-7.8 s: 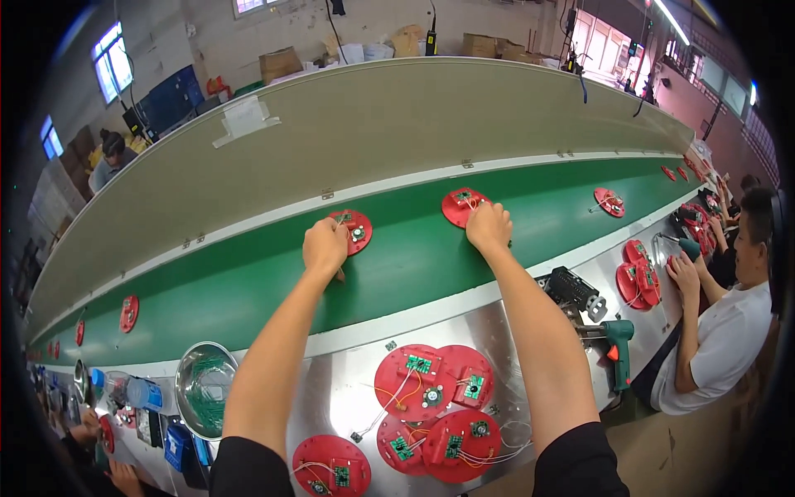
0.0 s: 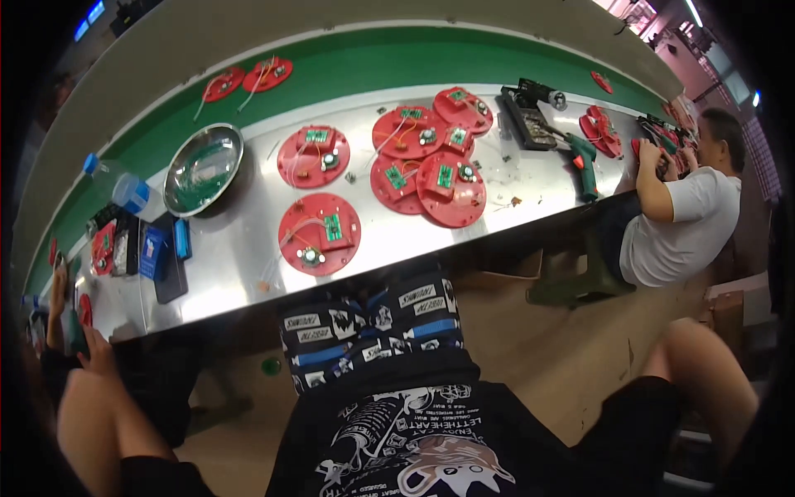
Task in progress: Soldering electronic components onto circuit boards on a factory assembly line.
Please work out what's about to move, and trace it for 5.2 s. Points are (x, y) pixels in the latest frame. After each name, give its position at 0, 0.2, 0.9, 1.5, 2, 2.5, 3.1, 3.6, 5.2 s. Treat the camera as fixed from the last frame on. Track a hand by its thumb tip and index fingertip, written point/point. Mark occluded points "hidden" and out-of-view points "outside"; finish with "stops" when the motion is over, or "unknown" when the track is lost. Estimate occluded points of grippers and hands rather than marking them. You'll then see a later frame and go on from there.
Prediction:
green soldering gun: (581, 152) (581, 152) (625, 185) (548, 172) (532, 205) (469, 275) (460, 279) (464, 271) (462, 277)
red disc with circuit board: (319, 234) (319, 234) (334, 224) stops

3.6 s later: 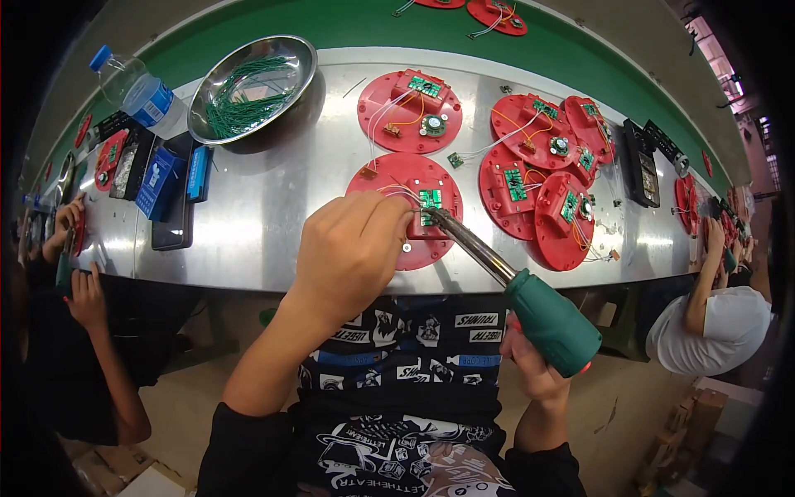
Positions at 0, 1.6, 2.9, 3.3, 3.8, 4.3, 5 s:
green soldering gun: (547, 318) (541, 323) (672, 145) (687, 222) (686, 254) (676, 283) (670, 299)
red disc with circuit board: (406, 210) (406, 210) (406, 210) (406, 210) (436, 205) outside (532, 10)
red disc with circuit board: outside outside outside outside outside outside (646, 58)
left hand: (401, 216)/(400, 210) (393, 225)/(405, 212) (391, 220)/(398, 213) (394, 228)/(401, 218) (417, 244)/(436, 173) outside (586, 64)/(558, 34)
right hand: (508, 338)/(514, 315) (497, 345)/(506, 325) (656, 144)/(641, 147) (671, 219)/(659, 199) (673, 253)/(656, 227) (664, 277)/(651, 253) (662, 293)/(650, 271)

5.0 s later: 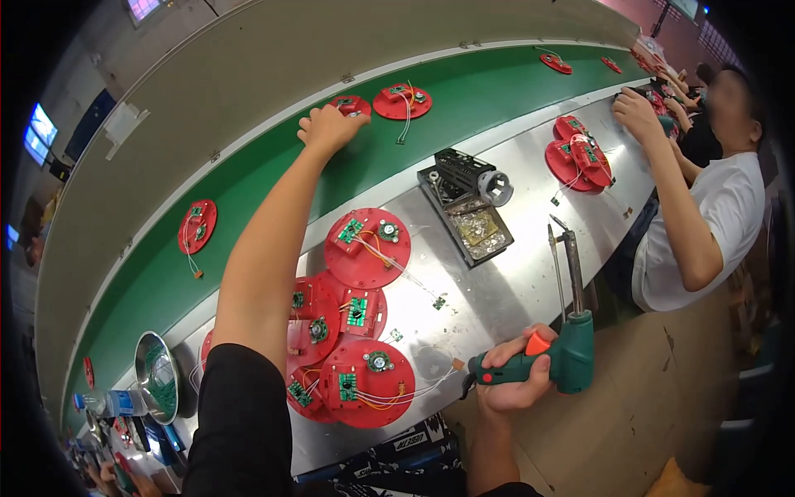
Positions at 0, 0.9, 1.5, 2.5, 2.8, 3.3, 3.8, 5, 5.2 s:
green soldering gun: (571, 352) (564, 340) (573, 320) (583, 298) (592, 287) (583, 292) (585, 289) (414, 463) (406, 469)
red disc with circuit board: (348, 111) (351, 121) (218, 336) (245, 455) (274, 438) (273, 426) stops
red disc with circuit board: (402, 102) (402, 102) (327, 272) (331, 336) stops
left hand: (369, 123)/(331, 114) (354, 106)/(348, 105) (229, 237)/(222, 244) (245, 461)/(233, 435) (258, 445)/(249, 437) (253, 427)/(239, 416) (170, 382)/(167, 372) (268, 446)/(262, 442) (271, 446)/(265, 441)
right hand: (552, 355)/(533, 328) (543, 343)/(530, 321) (548, 319)/(531, 304) (563, 297)/(538, 280) (573, 290)/(550, 275) (564, 295)/(541, 280) (567, 291)/(546, 275) (393, 482)/(389, 458) (390, 489)/(381, 454)

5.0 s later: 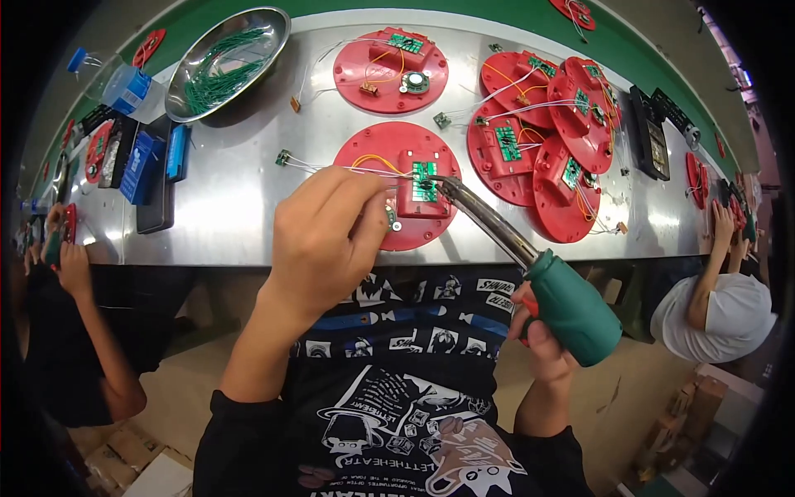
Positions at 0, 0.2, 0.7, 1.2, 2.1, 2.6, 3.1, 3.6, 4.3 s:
green soldering gun: (569, 304) (571, 305) (566, 303) (569, 304) (575, 296) (574, 309) (563, 313) (565, 304) (589, 305)
left hand: (378, 200)/(382, 187) (384, 203)/(392, 185) (378, 208)/(392, 183) (380, 201)/(391, 182) (381, 204)/(394, 181) stops
right hand: (521, 327)/(526, 292) (532, 331)/(530, 281) (526, 330)/(523, 287) (528, 332)/(524, 294) (534, 326)/(530, 291) (526, 335)/(529, 280) (518, 338)/(523, 288) (523, 335)/(526, 286) (548, 327)/(544, 285)

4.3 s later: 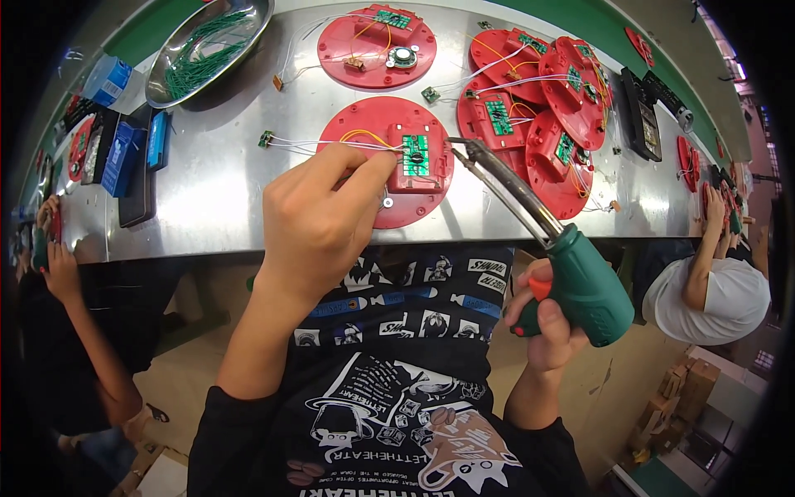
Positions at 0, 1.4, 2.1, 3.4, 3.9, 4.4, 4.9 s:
green soldering gun: (586, 283) (634, 273) (687, 212) (612, 178) (616, 183) (624, 186) (657, 235)
red disc with circuit board: (385, 162) (385, 162) (385, 162) hidden hidden hidden (388, 98)
left hand: (374, 178)/(384, 160) (192, 195)/(201, 162) (220, 157)/(229, 154) unknown
right hand: (546, 306)/(539, 264) (608, 279)/(598, 246) (671, 214)/(652, 182) (600, 178)/(593, 161) (604, 173)/(595, 153) (616, 180)/(603, 160) (642, 213)/(630, 202)

